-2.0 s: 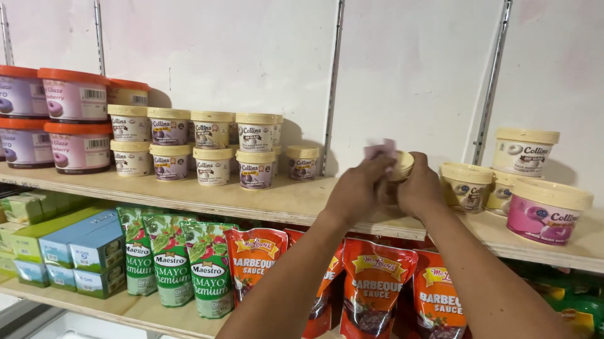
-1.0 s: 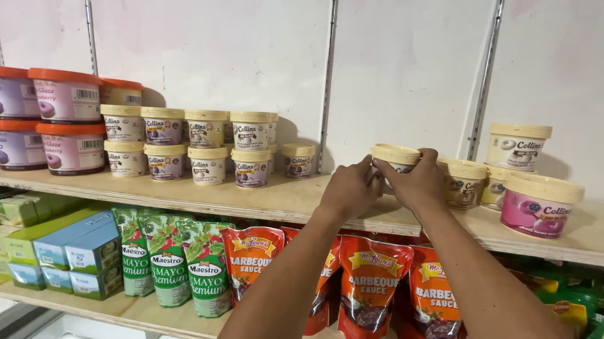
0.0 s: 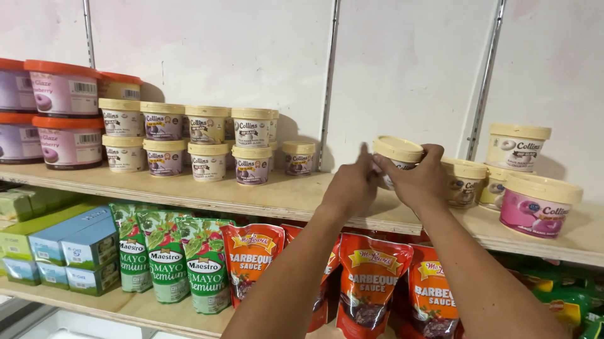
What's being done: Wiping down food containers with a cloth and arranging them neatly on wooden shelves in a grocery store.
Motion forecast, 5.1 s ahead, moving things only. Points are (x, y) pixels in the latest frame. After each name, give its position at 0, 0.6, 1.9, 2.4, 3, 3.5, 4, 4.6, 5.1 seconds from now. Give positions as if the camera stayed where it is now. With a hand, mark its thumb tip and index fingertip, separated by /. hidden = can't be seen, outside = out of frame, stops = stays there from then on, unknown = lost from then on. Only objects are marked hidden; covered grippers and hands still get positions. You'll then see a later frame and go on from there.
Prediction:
mauve cleaning cloth: (353, 165) (326, 159) hidden hidden hidden hidden hidden hidden (356, 191)
white Collins glaze tub: (395, 161) (369, 179) (294, 170) (287, 169) stops
left hand: (373, 169)/(367, 140) (327, 158)/(325, 153) (273, 184)/(268, 189) (279, 186)/(267, 190) (274, 187)/(267, 190) (274, 187)/(268, 191) (275, 188)/(270, 192) (274, 179)/(265, 182) (355, 191)/(352, 175)
right hand: (377, 160)/(422, 152) (355, 177)/(388, 161) (307, 177)/(325, 154) (299, 177)/(317, 151) (296, 176)/(313, 152) (297, 175)/(314, 152) (299, 174)/(315, 154) (335, 179)/(345, 154) (433, 183)/(455, 156)

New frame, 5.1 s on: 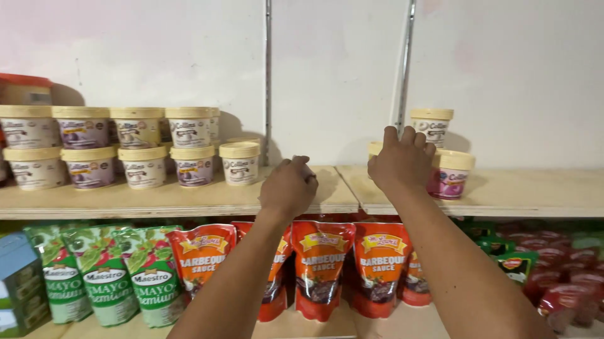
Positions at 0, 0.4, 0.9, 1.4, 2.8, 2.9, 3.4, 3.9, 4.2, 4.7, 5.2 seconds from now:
mauve cleaning cloth: (310, 176) (354, 160) (375, 144) (355, 138) (343, 122) (344, 136) (308, 132) (353, 125) (353, 143) (345, 146) (318, 162)
pink Collins glaze tub: (451, 175) (434, 169) (413, 161) (389, 136) (339, 150) (337, 148) (342, 142) (342, 159) (332, 146) (345, 143) (348, 142)
left hand: (309, 176)/(304, 162) (361, 175)/(354, 148) (391, 180)/(386, 145) (362, 164)/(348, 123) (326, 147)/(335, 135) (317, 143)/(327, 134) (299, 133)/(311, 148) (336, 129)/(329, 125) (343, 150)/(334, 142) (340, 146)/(340, 132) (317, 162)/(310, 170)
right hand: (377, 160)/(392, 134) (405, 170)/(428, 136) (401, 172)/(439, 134) (377, 151)/(412, 113) (323, 169)/(341, 132) (322, 167)/(332, 134) (327, 156)/(356, 132) (324, 172)/(348, 133) (336, 153)/(343, 141) (332, 167)/(339, 133) (336, 153)/(369, 127)

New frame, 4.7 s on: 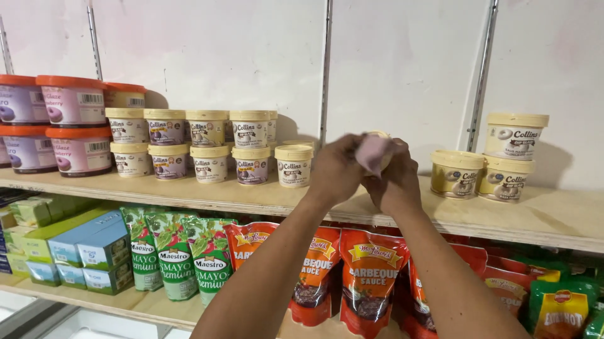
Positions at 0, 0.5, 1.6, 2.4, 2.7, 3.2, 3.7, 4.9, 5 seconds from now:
mauve cleaning cloth: (373, 153) (350, 169) (373, 150) (348, 179) (353, 185) (355, 190) hidden hidden hidden
pink Collins glaze tub: (379, 151) (381, 151) (382, 168) (367, 157) (352, 136) (314, 118) (305, 114) (291, 124) (292, 126)
left hand: (367, 153)/(370, 138) (348, 168)/(342, 175) (378, 162)/(379, 139) (359, 196)/(352, 188) (356, 194)/(347, 188) (357, 192)/(344, 193) (362, 207)/(350, 195) (350, 207)/(345, 196) (351, 215)/(345, 203)
right hand: (363, 175)/(372, 139) (366, 161)/(408, 135) (363, 180)/(386, 143) (352, 168)/(393, 146) (339, 149)/(381, 124) (311, 133)/(348, 111) (306, 128)/(338, 105) (293, 132)/(313, 115) (294, 133)/(313, 116)

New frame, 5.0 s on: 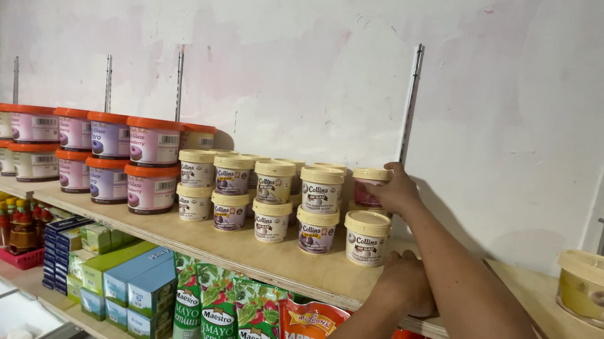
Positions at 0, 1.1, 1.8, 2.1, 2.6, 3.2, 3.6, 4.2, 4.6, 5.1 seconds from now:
mauve cleaning cloth: hidden hidden (428, 257) (430, 250) (416, 250) (532, 245) (547, 263) (539, 232) outside outside
pink Collins glaze tub: (371, 187) (361, 176) stops
yellow Collins glaze tub: (582, 286) (582, 286) (582, 286) (582, 286) (582, 286) (584, 272) (591, 264) (580, 268) (534, 249) (588, 268)
left hand: (438, 316)/(426, 292) (440, 292)/(427, 281) (441, 280)/(421, 270) (440, 270)/(420, 254) (425, 252)/(408, 254) (554, 262)/(519, 233) (562, 277)/(528, 267) (562, 262)/(572, 226) outside outside
right hand: (363, 187)/(387, 168) (385, 202)/(404, 165) (433, 239)/(448, 196) (456, 264)/(463, 229) (574, 284)/(571, 263) (582, 307)/outside (584, 302)/outside (575, 305)/outside (575, 280)/(570, 267) (563, 292)/(596, 244)

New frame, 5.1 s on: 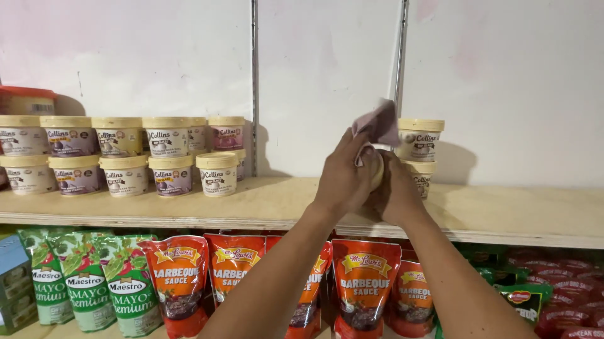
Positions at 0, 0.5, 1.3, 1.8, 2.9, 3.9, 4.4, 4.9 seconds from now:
mauve cleaning cloth: (377, 126) (385, 148) (349, 187) (313, 196) (260, 196) hidden hidden (244, 194)
yellow Collins glaze tub: (377, 169) (381, 174) (382, 164) (353, 168) (239, 132) (223, 137) (222, 135) (217, 127)
left hand: (373, 154)/(376, 153) (377, 169)/(378, 167) (342, 174)/(345, 187) (313, 189)/(305, 188) (252, 196)/(228, 196) (244, 198)/(232, 202) (244, 196)/(228, 200) (234, 188)/(220, 197)
right hand: (362, 188)/(377, 153) (381, 146)/(374, 135) (363, 178)/(402, 141) (336, 175)/(373, 149) (222, 138)/(271, 118) (210, 155)/(262, 133) (207, 153)/(263, 136) (231, 179)/(280, 134)

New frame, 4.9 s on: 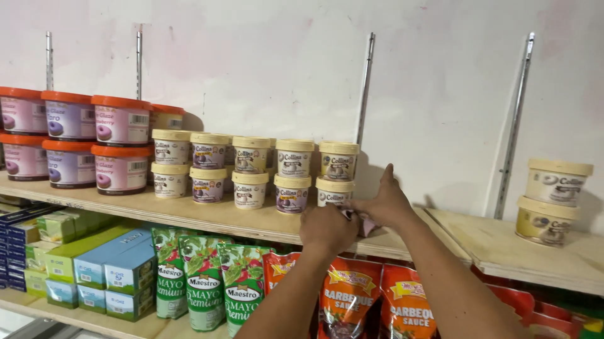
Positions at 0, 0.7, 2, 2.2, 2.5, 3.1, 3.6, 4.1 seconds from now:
mauve cleaning cloth: (364, 223) (413, 219) (493, 221) (492, 220) (507, 223) (476, 172) (541, 199) (496, 188)
white Collins glaze tub: (557, 182) (557, 182) (542, 171) (536, 162) (509, 166) (491, 189) (464, 186) (492, 198)
left hand: (357, 217)/(336, 223) (422, 218)/(398, 208) (556, 252)/(503, 230) (552, 248)/(499, 224) (513, 224)/(489, 204) (528, 192)/(517, 175) (536, 204)/(554, 185) (525, 198)/(529, 161)
right hand: (345, 206)/(396, 165) (482, 202)/(522, 160) (545, 190)/(583, 187) (539, 183)/(587, 171) (516, 189)/(560, 170) (498, 228)/(521, 184) (492, 229)/(504, 195) (488, 231)/(515, 192)

